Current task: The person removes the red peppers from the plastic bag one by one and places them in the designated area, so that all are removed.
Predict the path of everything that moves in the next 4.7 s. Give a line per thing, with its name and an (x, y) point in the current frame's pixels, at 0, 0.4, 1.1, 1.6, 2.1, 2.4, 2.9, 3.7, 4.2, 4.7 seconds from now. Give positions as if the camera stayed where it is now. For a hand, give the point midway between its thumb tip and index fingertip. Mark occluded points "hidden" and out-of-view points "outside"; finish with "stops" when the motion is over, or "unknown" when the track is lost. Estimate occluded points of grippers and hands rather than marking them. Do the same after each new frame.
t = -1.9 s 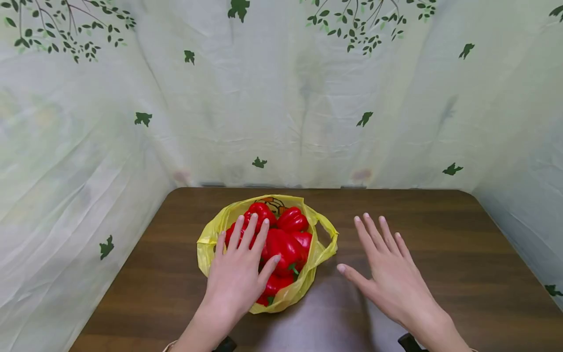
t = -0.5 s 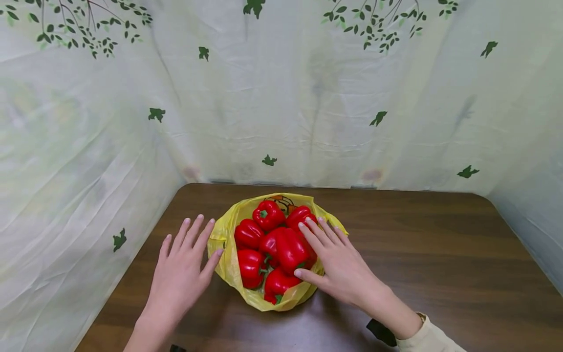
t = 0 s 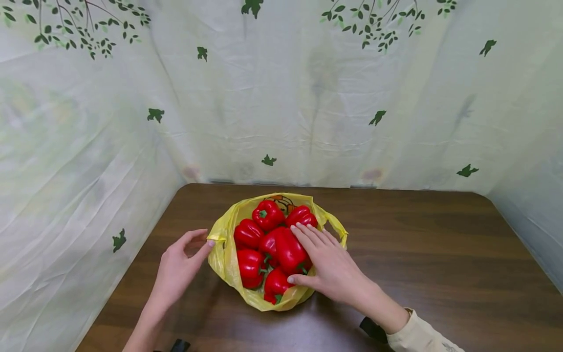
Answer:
red bell pepper: (291, 250) (291, 250) (292, 251) (302, 244) (323, 237) (337, 228) (358, 215) (361, 219) stops
right hand: (281, 252) (281, 254) (284, 252) (291, 247) (313, 239) (326, 231) (351, 216) (354, 215) (358, 215) (355, 206)

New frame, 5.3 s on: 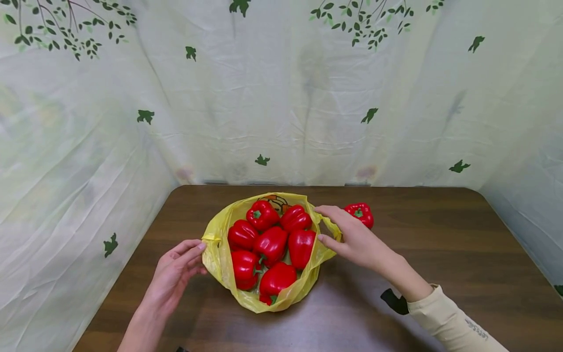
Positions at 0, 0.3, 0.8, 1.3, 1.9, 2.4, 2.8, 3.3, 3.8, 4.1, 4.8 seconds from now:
red bell pepper: (301, 248) (301, 248) (301, 248) (300, 249) (300, 253) (299, 254) (300, 253) (302, 250) (306, 245) (319, 237) (364, 235)
right hand: (308, 225) (293, 234) (293, 240) (292, 246) (290, 255) (289, 249) (288, 254) (292, 251) (297, 246) (309, 238) (354, 237)

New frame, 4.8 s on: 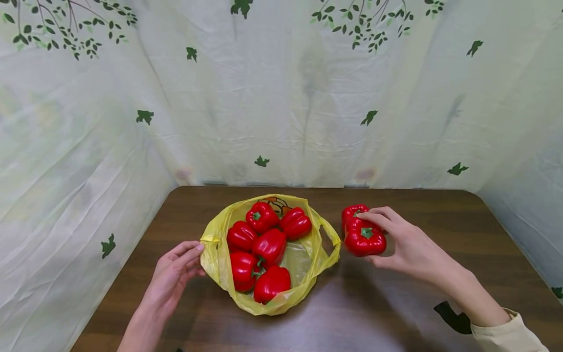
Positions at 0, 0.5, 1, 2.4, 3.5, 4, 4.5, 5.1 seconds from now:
red bell pepper: (364, 237) (393, 238) (394, 230) (389, 225) stops
right hand: (354, 239) (381, 239) (386, 231) (383, 222) (346, 214) (318, 214) (293, 216) (289, 219)

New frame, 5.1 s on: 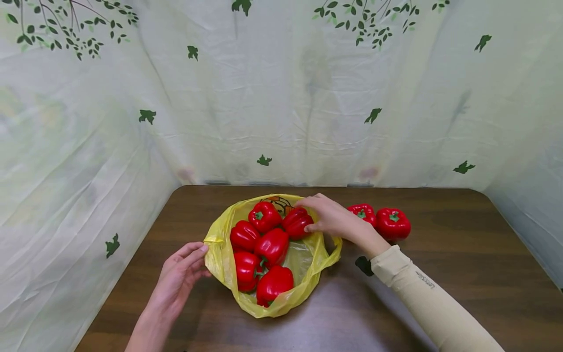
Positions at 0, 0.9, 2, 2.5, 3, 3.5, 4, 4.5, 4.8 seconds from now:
red bell pepper: (297, 223) (297, 223) (298, 214) (308, 216) (325, 219) (336, 224) (345, 222) (349, 225) (354, 225)
right hand: (292, 219) (292, 222) (293, 216) (299, 218) (313, 220) (318, 226) (326, 223) (334, 226) (342, 227)

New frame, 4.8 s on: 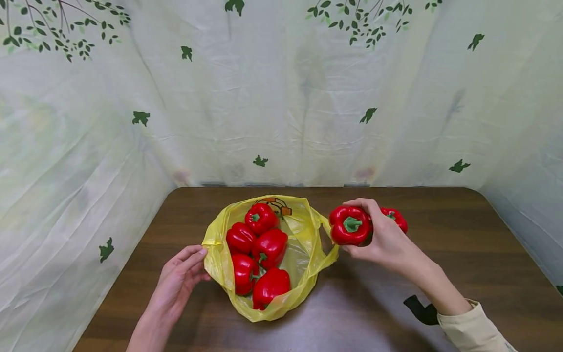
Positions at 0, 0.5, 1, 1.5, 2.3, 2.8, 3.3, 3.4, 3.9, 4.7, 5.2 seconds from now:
red bell pepper: (350, 225) (371, 219) (404, 210) (429, 208) (436, 222) (428, 226) (421, 226) stops
right hand: (338, 227) (362, 220) (395, 210) (421, 208) (428, 221) (421, 225) (412, 225) (412, 225) (415, 224) (373, 229) (334, 242)

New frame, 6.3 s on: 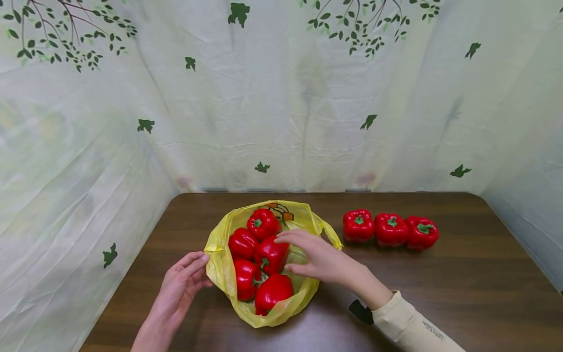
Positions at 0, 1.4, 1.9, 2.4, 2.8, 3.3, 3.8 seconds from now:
red bell pepper: (272, 253) (274, 258) (282, 254) (285, 244) (305, 242) (336, 242) (364, 244)
right hand: (273, 255) (268, 259) (274, 251) (280, 246) (300, 243) (332, 242) (364, 244)

